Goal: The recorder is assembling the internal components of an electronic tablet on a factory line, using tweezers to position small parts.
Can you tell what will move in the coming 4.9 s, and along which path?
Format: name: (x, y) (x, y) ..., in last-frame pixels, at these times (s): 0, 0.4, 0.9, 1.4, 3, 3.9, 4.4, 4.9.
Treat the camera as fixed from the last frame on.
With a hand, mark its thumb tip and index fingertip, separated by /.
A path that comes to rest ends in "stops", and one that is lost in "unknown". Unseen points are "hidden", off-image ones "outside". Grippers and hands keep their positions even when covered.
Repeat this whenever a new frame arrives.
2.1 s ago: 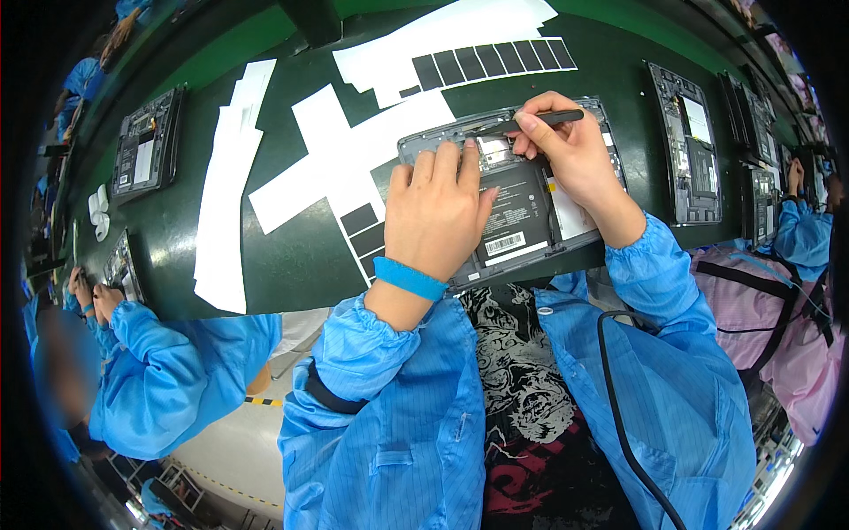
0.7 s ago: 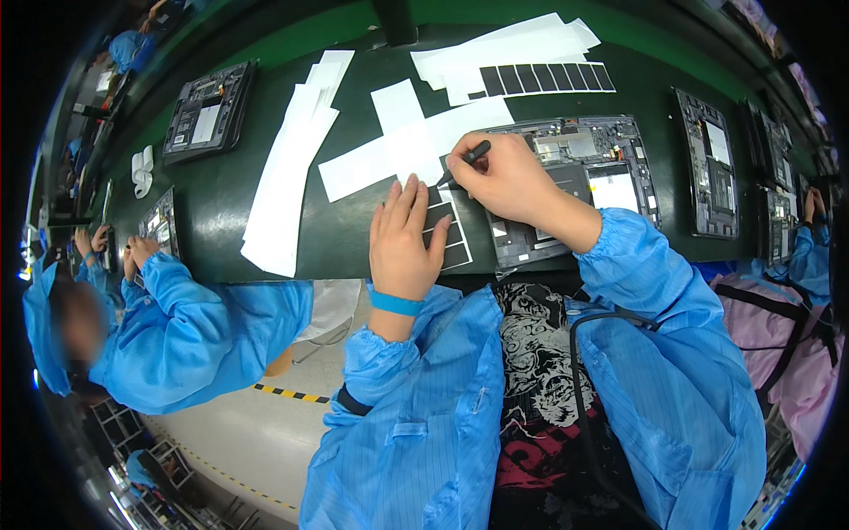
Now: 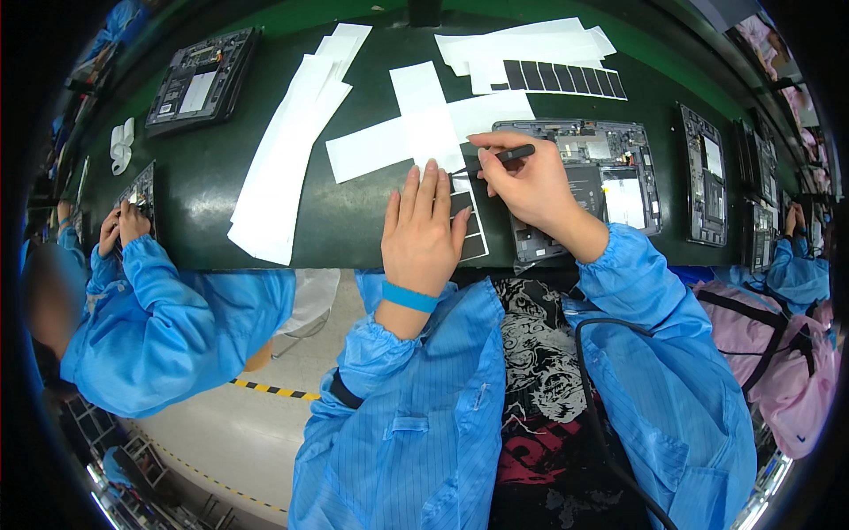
black tweezers: (499, 158) (543, 154) (681, 145) (645, 131) (643, 133) (642, 129) (689, 135) (663, 189)
small black sticker: (448, 179) (477, 163) (562, 147) (613, 140) (606, 152) hidden hidden hidden
left hand: (462, 210)/(443, 172) (461, 212)/(445, 173) (623, 206)/(613, 176) (627, 202)/(622, 158) (630, 208)/(635, 166) (628, 201)/(632, 152) (632, 193)/(637, 150) (540, 227)/(497, 176)
right hand: (481, 157)/(470, 144) (532, 147)/(520, 131) (686, 137)/(685, 128) (649, 122)/(642, 112) (646, 125)/(649, 106) (644, 122)/(647, 103) (682, 122)/(674, 123) (654, 188)/(643, 171)

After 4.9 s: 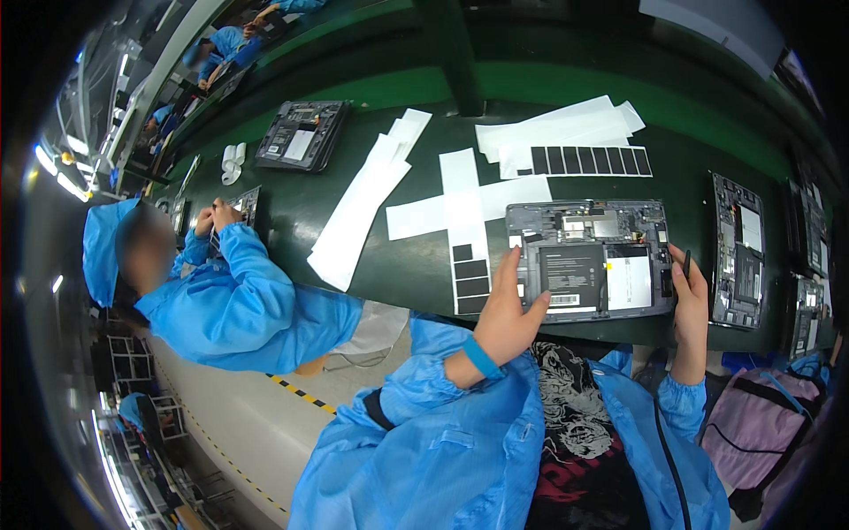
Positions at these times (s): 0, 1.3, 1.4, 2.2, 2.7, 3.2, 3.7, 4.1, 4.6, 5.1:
black tweezers: (686, 265) (776, 293) (774, 293) (595, 341) (638, 292) (505, 227) (503, 228) (525, 227) (641, 220) (634, 215)
open tablet with exposed battery: (589, 260) (355, 223) (355, 223) (355, 223) (355, 223) (355, 223) (355, 223) (355, 223) (355, 223) hidden
open tablet with exposed battery: (736, 252) (735, 258) (733, 258) (623, 273) (602, 265) stops
small black sticker: hidden hidden hidden hidden (464, 247) (464, 247) (465, 250) (470, 241) (590, 224) (589, 223)
left hand: (543, 294)/(512, 247) (649, 328)/(654, 281) (673, 333)/(675, 284) (567, 223)/(569, 196) (467, 283)/(460, 249) (476, 288)/(469, 252) (475, 289)/(470, 265) (480, 289)/(470, 275) (525, 281)/(525, 261) (570, 274)/(568, 233)
right hand: (674, 264)/(668, 247) (768, 280)/(771, 282) (772, 285)/(775, 288) (580, 338)/(574, 340) (631, 271)/(617, 272) (487, 220)/(495, 231) (487, 220)/(489, 223) (507, 213)/(505, 206) (646, 204)/(639, 210) (630, 200)/(625, 206)

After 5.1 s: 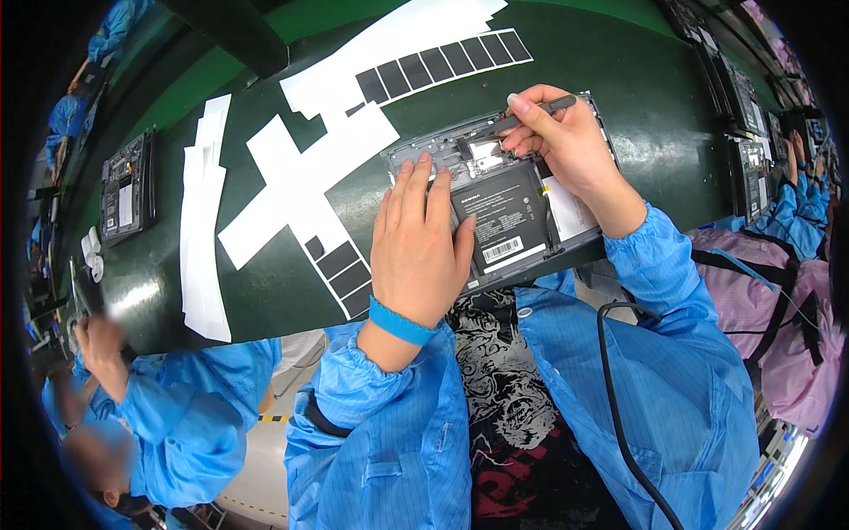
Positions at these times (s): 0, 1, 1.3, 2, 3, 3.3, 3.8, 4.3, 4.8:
black tweezers: (525, 117) (521, 122) (519, 122) (522, 115) (343, 202) (350, 211) (364, 189) (337, 208) (386, 187)
small black sticker: (316, 248) (316, 248) (316, 248) (316, 248) (316, 248) (316, 248) (316, 248) (315, 248) (319, 227)
left hand: (462, 219)/(441, 170) (464, 222)/(442, 171) (486, 210)/(453, 156) (491, 201)/(456, 153) (363, 274)/(322, 246) (368, 270)/(344, 260) (359, 270)/(339, 267) stops
right hand: (515, 100)/(508, 109) (512, 107)/(507, 113) (508, 108)/(506, 116) (509, 95)/(509, 111) (328, 203)/(335, 206) (335, 216)/(328, 204) (341, 192)/(355, 194) (321, 208)/(325, 207) (362, 181)/(359, 165)

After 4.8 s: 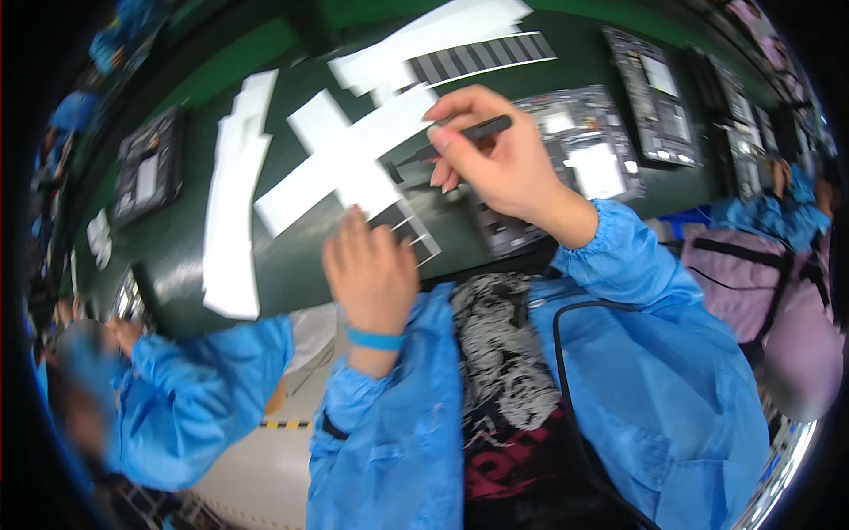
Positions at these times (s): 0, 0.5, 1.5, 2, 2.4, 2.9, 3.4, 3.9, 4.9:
black tweezers: (455, 143) (628, 128) (610, 127) (609, 128) (609, 129) (613, 125) (640, 104) (450, 62) (606, 93)
open tablet with exposed battery: (557, 166) (548, 168) (523, 184) stops
small black sticker: (394, 172) (473, 151) (569, 133) (569, 133) (574, 131) hidden hidden hidden hidden
left hand: (400, 244)/(380, 238) (507, 208)/(481, 159) (593, 193)/(588, 146) (594, 194)/(590, 148) (591, 192)/(589, 147) (592, 183)/(583, 147) (595, 179)/(586, 144) (426, 125)/(384, 100) (448, 96)/(423, 86)
right hand: (436, 136)/(429, 125) (631, 116)/(618, 115) (608, 119)/(607, 121) (608, 119)/(606, 122) (607, 120)/(606, 125) (615, 114)/(608, 120) (645, 91)/(629, 94) (434, 59)/(437, 68) (593, 78)/(576, 71)

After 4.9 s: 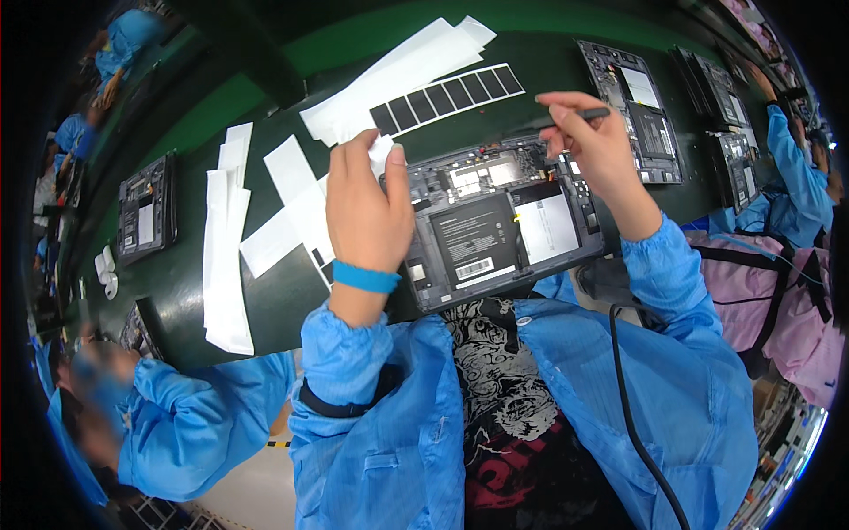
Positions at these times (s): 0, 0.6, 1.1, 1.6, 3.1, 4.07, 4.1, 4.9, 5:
black tweezers: (570, 119) (545, 141) (547, 140) (538, 142) (544, 140) (540, 150) (540, 148) (535, 142) (536, 141)
left hand: (400, 150)/(378, 139) (479, 156)/(465, 168) (471, 151)/(457, 172) (466, 153)/(448, 168) (480, 152)/(467, 157) (478, 154)/(458, 162) (478, 153)/(457, 162) (473, 157)/(438, 176) (472, 166)/(432, 170)
right hand: (554, 106)/(538, 99) (538, 134)/(524, 130) (540, 134)/(527, 131) (529, 136)/(520, 134) (536, 134)/(528, 133) (528, 144)/(522, 142) stops

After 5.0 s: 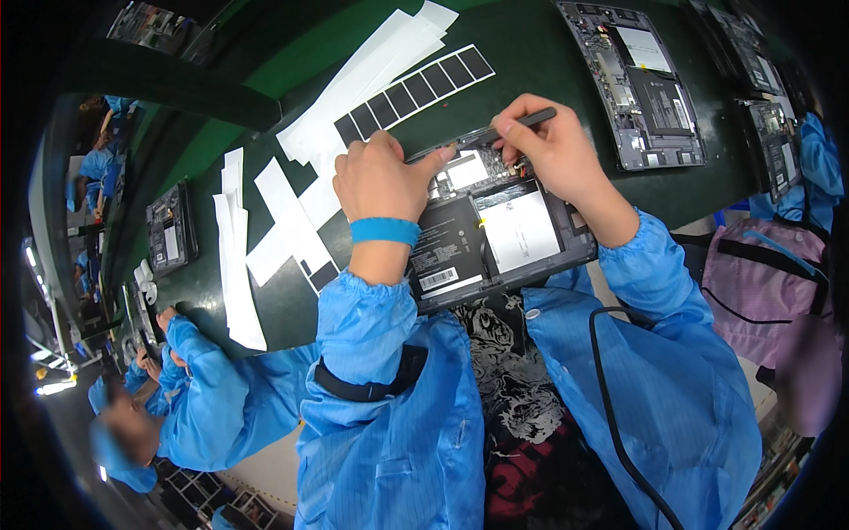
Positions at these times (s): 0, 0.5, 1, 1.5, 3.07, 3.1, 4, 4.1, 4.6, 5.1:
black tweezers: (507, 129) (531, 107) (600, 187) hidden hidden hidden (309, 233) (314, 229) (327, 211) (436, 150)
open tablet with exposed battery: (470, 223) (470, 223) (454, 225) (217, 298) (149, 358) (149, 358) hidden hidden hidden hidden
open tablet with exposed battery: (634, 85) (634, 85) (634, 85) (634, 85) (470, 232) (467, 236) (400, 245) stops
small black sticker: (305, 268) (305, 268) (305, 268) (305, 268) (305, 268) (305, 268) (305, 268) (305, 268) (288, 256) (378, 189)
left hand: (445, 163)/(404, 172) (467, 152)/(420, 155) (423, 288)/(366, 248) (199, 336)/(192, 333) (429, 284)/(389, 238) (442, 289)/(399, 240) (338, 277)/(280, 248) (339, 278)/(282, 249) (337, 279)/(288, 250) (375, 243)/(354, 221)
right hand: (497, 127)/(496, 132) (524, 96)/(521, 107) (593, 194)/(588, 165) (258, 263)/(239, 255) (646, 161)/(643, 156) (636, 147)/(633, 141) (298, 237)/(309, 235) (305, 236)/(315, 234) (306, 214)/(301, 203) (418, 144)/(412, 135)

